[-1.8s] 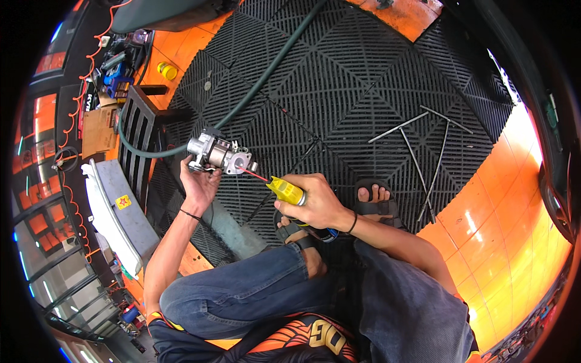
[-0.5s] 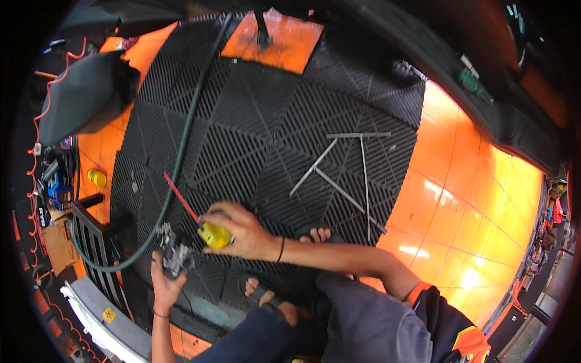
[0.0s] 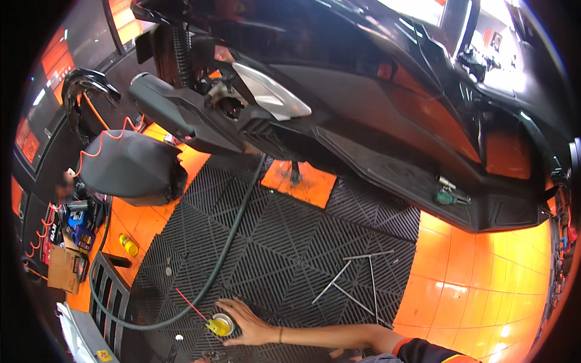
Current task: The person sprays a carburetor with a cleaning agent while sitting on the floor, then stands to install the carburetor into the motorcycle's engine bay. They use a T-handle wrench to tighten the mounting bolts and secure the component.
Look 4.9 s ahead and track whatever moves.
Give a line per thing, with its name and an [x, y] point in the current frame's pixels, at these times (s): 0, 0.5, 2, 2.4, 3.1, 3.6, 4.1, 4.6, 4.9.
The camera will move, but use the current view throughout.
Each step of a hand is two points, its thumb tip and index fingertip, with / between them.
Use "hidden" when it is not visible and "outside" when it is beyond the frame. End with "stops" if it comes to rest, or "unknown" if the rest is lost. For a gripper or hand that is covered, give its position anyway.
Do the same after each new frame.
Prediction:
silver metal carburetor: hidden hidden hidden outside [356, 43] [380, 64] [360, 70] [345, 76] [343, 78]
yellow-capped spray can with red straw: [221, 325] [238, 324] hidden hidden hidden hidden hidden hidden hidden
right hand: [227, 341]/[220, 305] [332, 341]/[329, 324] [520, 122]/[494, 137] outside [362, 47]/[357, 59] [375, 57]/[381, 72] [365, 63]/[364, 80] [353, 72]/[353, 83] [355, 70]/[351, 90]

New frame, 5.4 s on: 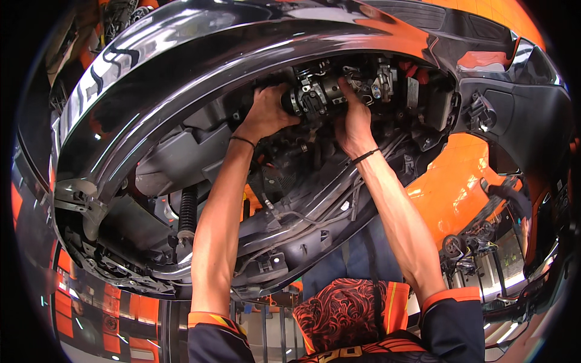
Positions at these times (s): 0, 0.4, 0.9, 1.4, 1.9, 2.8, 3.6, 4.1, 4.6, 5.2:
silver metal carburetor: [329, 93] [325, 90] [327, 94] [329, 97] [336, 92] [339, 95] [326, 92] [324, 87] [325, 89] [320, 80]
left hand: [298, 121]/[294, 88] [301, 114]/[294, 85] [295, 109]/[291, 88] [305, 74]/[289, 68] [316, 70]/[302, 62] [329, 88]/[304, 68] [329, 100]/[287, 80] [328, 99]/[285, 83] [329, 99]/[288, 84] [312, 94]/[284, 71]
right hand: [342, 82]/[338, 77] [342, 79]/[337, 76] [341, 86]/[335, 82] [338, 95]/[331, 93] [331, 96]/[321, 97] [338, 120]/[340, 115] [365, 104]/[379, 98] [379, 99]/[389, 102] [373, 99]/[386, 101] [366, 175]/[384, 157]

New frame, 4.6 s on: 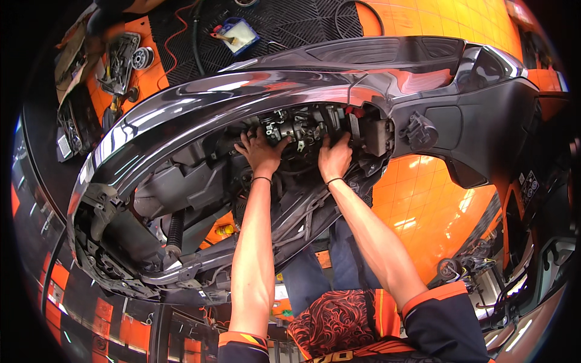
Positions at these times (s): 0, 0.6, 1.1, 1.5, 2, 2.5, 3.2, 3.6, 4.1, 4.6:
silver metal carburetor: [289, 130] [284, 123] [271, 118] [222, 108] [244, 119] [253, 122] [262, 125] [274, 129] [293, 128] [295, 128]
small mounting bolt: hidden hidden hidden hidden hidden hidden hidden [395, 151] [329, 154] [325, 136]
left hand: [291, 138]/[259, 127] [277, 135]/[256, 116] [257, 138]/[241, 116] [215, 136]/[204, 114] [237, 141]/[221, 119] [245, 142]/[228, 121] [256, 147]/[234, 124] [268, 149]/[248, 126] [286, 148]/[269, 122] [293, 147]/[277, 121]
right hand: [328, 136]/[342, 136] [306, 198]/[320, 183] [366, 186]/[372, 183] [379, 135]/[383, 130] [376, 137]/[383, 133] [396, 135]/[397, 135] [386, 133]/[387, 135] [398, 158]/[398, 153] [337, 163]/[339, 156] [325, 136]/[330, 131]

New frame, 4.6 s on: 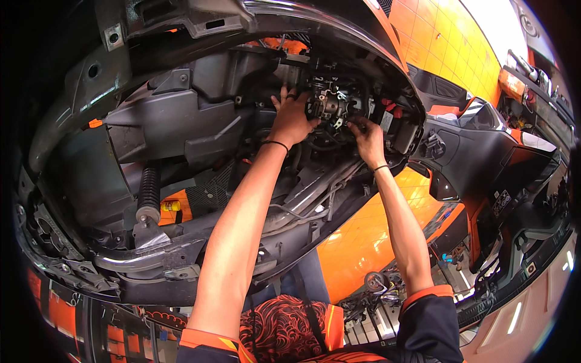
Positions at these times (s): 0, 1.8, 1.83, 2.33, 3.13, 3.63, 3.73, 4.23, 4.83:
silver metal carburetor: [327, 105] [319, 102] [321, 104] [316, 107] [319, 108] [317, 105] [321, 102] [321, 93] [322, 86]
left hand: [318, 122]/[310, 92] [329, 85]/[321, 80] [330, 85]/[322, 80] [320, 86]/[319, 90] [324, 84]/[321, 95] [321, 86]/[325, 90] [323, 86]/[328, 90] [325, 78]/[325, 82] [329, 72]/[321, 83]
right hand: [350, 123]/[353, 120] [324, 113]/[325, 112] [324, 113]/[325, 111] [324, 113]/[325, 111] [327, 114]/[327, 108] [324, 107]/[321, 105] [324, 106]/[323, 104] [321, 103]/[327, 102] [321, 94]/[323, 95]

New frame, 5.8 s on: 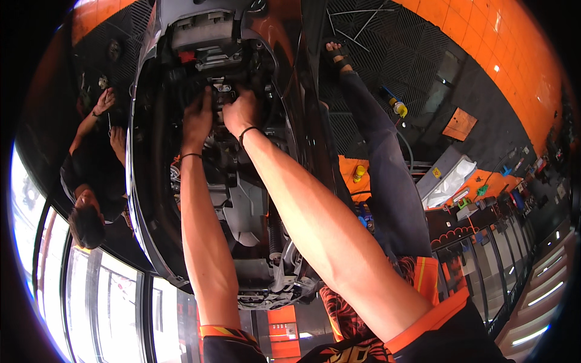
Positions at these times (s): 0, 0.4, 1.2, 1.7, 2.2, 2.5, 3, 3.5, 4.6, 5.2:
silver metal carburetor: [221, 98] [226, 98] [226, 98] [225, 101] [224, 100] [221, 99] [219, 99] [221, 98] [225, 114] [228, 104]
left hand: [209, 87]/[208, 89] [211, 89]/[210, 91] [208, 85]/[222, 104] [208, 96]/[215, 96] [212, 98]/[217, 97] [202, 91]/[214, 93] [215, 84]/[210, 91] [217, 79]/[202, 91] [212, 132]/[213, 132] [253, 109]/[219, 117]
right hand: [228, 99]/[231, 88] [230, 100]/[235, 90] [234, 103]/[236, 89] [233, 104]/[237, 88] [235, 109]/[237, 95] [228, 103]/[233, 96] [221, 110]/[227, 98] [221, 110]/[227, 102] [253, 74]/[255, 68] [205, 95]/[199, 87]

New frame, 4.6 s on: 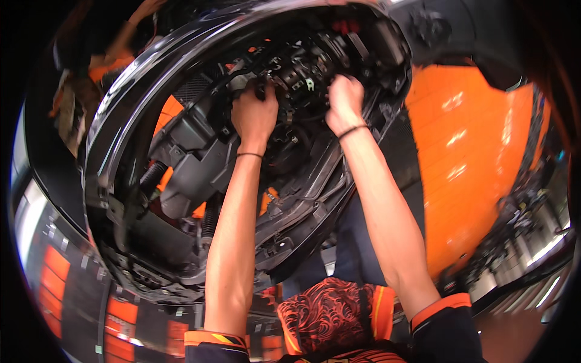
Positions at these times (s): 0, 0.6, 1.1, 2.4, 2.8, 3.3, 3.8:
silver metal carburetor: [292, 80] [293, 76] [292, 74] [287, 79] [283, 78] [267, 84] [267, 78]
left hand: [272, 80]/[260, 81] [302, 98]/[268, 77] [303, 95]/[269, 75] [296, 104]/[260, 93] [293, 102]/[259, 90] [282, 104]/[251, 88] [254, 103]/[233, 88]
right hand: [336, 79]/[333, 77] [298, 53]/[297, 43] [302, 52]/[302, 46] [297, 65]/[300, 57] [294, 59]/[297, 56] [274, 58]/[277, 57] [262, 69]/[266, 60]

